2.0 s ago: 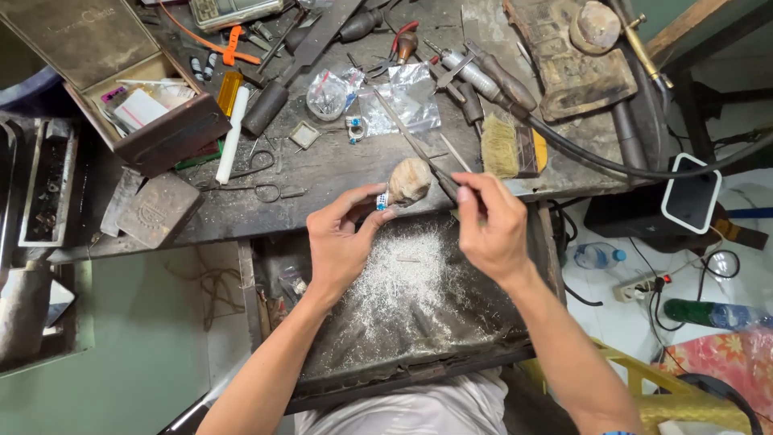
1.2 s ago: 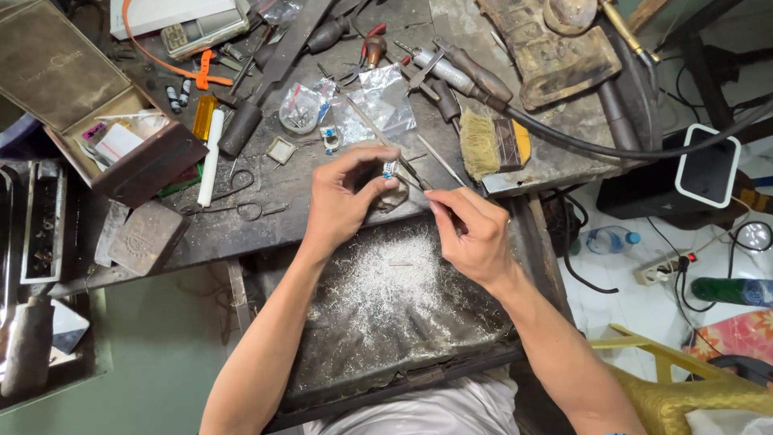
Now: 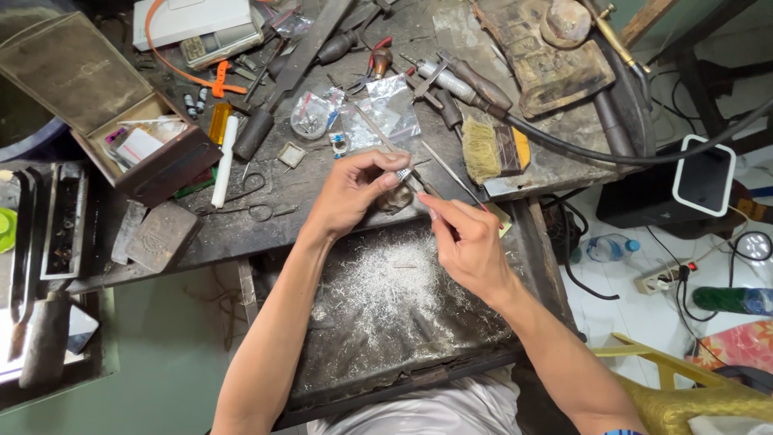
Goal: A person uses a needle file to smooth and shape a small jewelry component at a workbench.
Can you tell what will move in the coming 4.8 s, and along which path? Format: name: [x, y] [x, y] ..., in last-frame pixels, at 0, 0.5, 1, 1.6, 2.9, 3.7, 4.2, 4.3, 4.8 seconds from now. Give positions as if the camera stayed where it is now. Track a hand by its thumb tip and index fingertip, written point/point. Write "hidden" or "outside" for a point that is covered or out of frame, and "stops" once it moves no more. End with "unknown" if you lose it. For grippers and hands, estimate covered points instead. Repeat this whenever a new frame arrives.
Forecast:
right hand: [437, 214]/[417, 204] [425, 209]/[408, 198] [424, 208]/[409, 196] [423, 196]/[408, 187] [435, 215]/[418, 205] [443, 221]/[425, 212] [430, 201]/[415, 190] [422, 197]/[408, 189] [434, 200]/[417, 186]

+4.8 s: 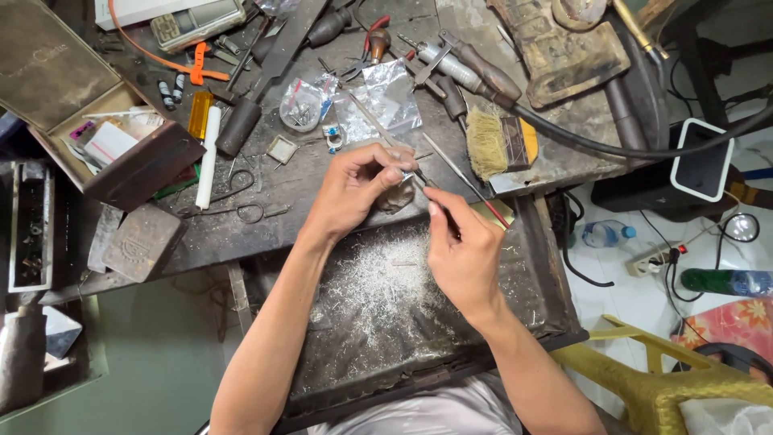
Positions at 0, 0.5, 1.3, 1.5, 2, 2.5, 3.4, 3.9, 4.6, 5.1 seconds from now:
thin needle file with dark red handle: [424, 190] [416, 186] [422, 197] [423, 191] [418, 188] [427, 205] [446, 214] [441, 206] [417, 196] [423, 205]
left hand: [403, 167]/[400, 174] [403, 168]/[399, 174] [407, 166]/[397, 174] [407, 165]/[398, 172] [408, 165]/[398, 174] [409, 165]/[400, 174] [410, 166]/[415, 158] [415, 189]/[391, 179] [404, 177]/[400, 178] [408, 177]/[401, 181]
right hand: [439, 203]/[420, 188] [426, 198]/[411, 188] [433, 213]/[419, 204] [435, 205]/[423, 200] [427, 198]/[413, 193] [450, 231]/[434, 224] [470, 236]/[457, 226] [458, 220]/[442, 205] [428, 210]/[413, 201] [440, 234]/[422, 228]

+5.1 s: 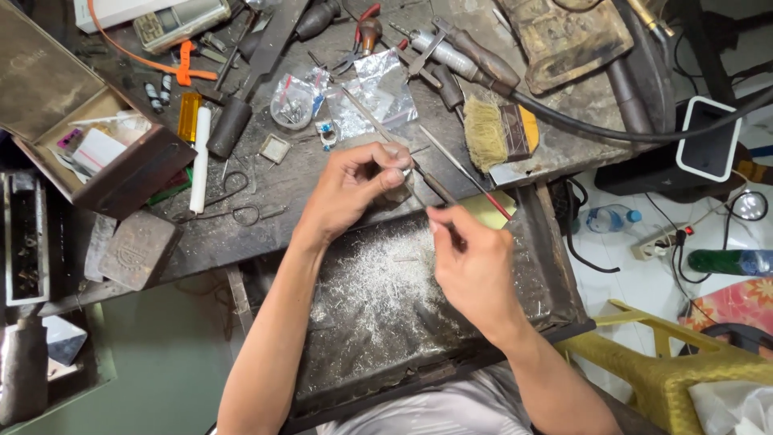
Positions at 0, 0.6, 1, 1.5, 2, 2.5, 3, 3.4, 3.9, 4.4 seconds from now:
thin needle file with dark red handle: [419, 199] [413, 183] [416, 189] [422, 187] [419, 182] [417, 187] [412, 184] [418, 192] [421, 192] [417, 184]
left hand: [403, 172]/[396, 176] [402, 170]/[397, 176] [403, 169]/[395, 175] [405, 166]/[399, 174] [404, 163]/[403, 164] [403, 171]/[406, 160] [399, 167]/[399, 167] [398, 165]/[397, 165] [402, 165]/[398, 169] [404, 168]/[396, 172]
right hand: [438, 229]/[420, 223] [421, 194]/[406, 189] [427, 206]/[415, 200] [440, 206]/[425, 202] [432, 193]/[415, 189] [432, 200]/[413, 194] [422, 208]/[404, 201] [434, 218]/[418, 211] [436, 218]/[422, 213] [427, 195]/[416, 188]

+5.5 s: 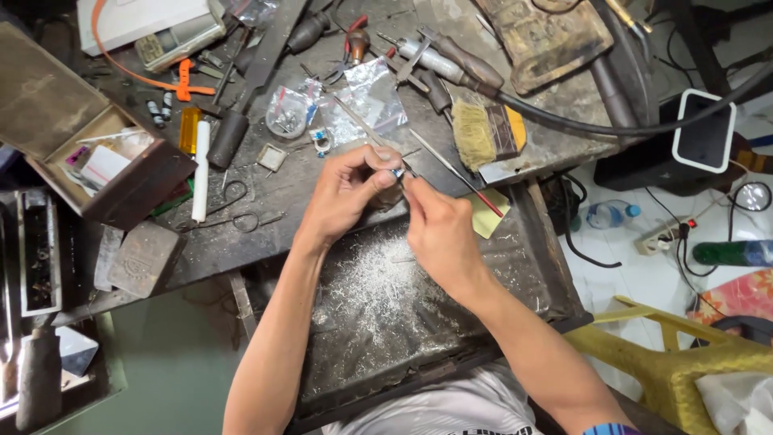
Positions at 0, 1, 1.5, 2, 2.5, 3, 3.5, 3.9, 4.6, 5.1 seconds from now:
silver ring with blue stone: [397, 173] [369, 153] [373, 160] [372, 163] [367, 164] [372, 163] [392, 160] stops
thin needle file with dark red handle: [403, 185] [405, 132] [416, 134] stops
flat needle file with red handle: [454, 172] [426, 146] [440, 159] [457, 176] [461, 184] [459, 193] [460, 194] [466, 186] [419, 172] [407, 177]
left hand: [391, 170]/[384, 174] [377, 164]/[373, 160] [380, 170]/[362, 159] [385, 173]/[370, 149] [382, 173]/[365, 151] [381, 169]/[372, 149] [400, 175]/[395, 148] [397, 177]/[399, 146] [397, 167]/[405, 147] [394, 164]/[406, 151]
right hand: [413, 197]/[399, 196] [427, 151]/[431, 158] [454, 177]/[449, 171] [483, 206]/[469, 191] [485, 214]/[477, 200] [474, 222]/[470, 214] [464, 225]/[453, 227] [469, 233]/[456, 214] [428, 216]/[421, 184] [417, 222]/[414, 190]

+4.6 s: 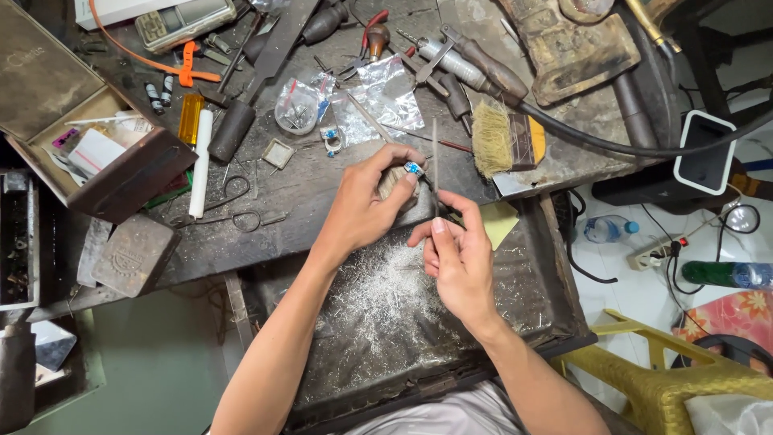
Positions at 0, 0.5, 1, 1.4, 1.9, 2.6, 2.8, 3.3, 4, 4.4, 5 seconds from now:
flat needle file with red handle: [436, 181] [423, 186] [423, 165] [422, 155] [422, 168] [422, 167] [421, 171] [422, 155] [418, 157] [415, 148] [418, 193]
right hand: [441, 228]/[435, 194] [429, 233]/[428, 200] [420, 219]/[409, 201] [419, 209]/[407, 198] [417, 227]/[404, 217] [413, 221]/[401, 211] [412, 224]/[400, 217] [421, 210]/[408, 204] [423, 207]/[412, 202] [425, 196]/[413, 191] [412, 237]/[399, 231]

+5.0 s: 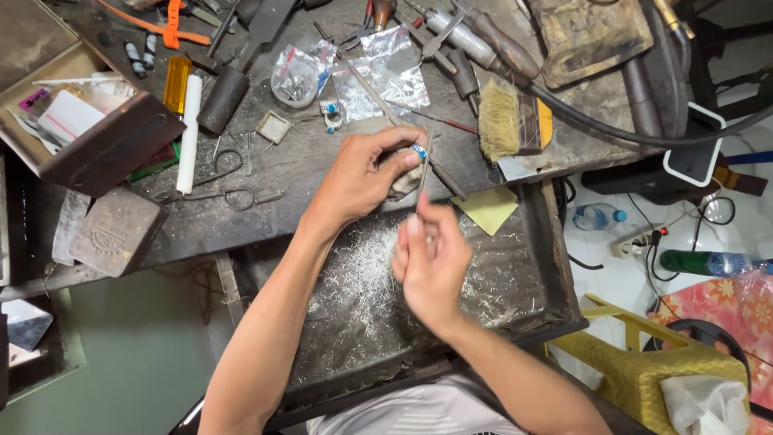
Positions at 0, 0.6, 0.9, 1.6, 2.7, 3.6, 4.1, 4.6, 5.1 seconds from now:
flat needle file with red handle: [424, 175] [422, 170] [419, 176] [427, 157] [416, 186] [426, 137] [428, 181] [431, 161] [428, 159]
right hand: [415, 221]/[403, 215] [405, 221]/[397, 213] [404, 219]/[396, 210] [418, 213]/[403, 211] [397, 228]/[391, 218] [428, 194]/[415, 191] [429, 225]/[418, 226] [439, 206]/[426, 207] [432, 208]/[419, 206]

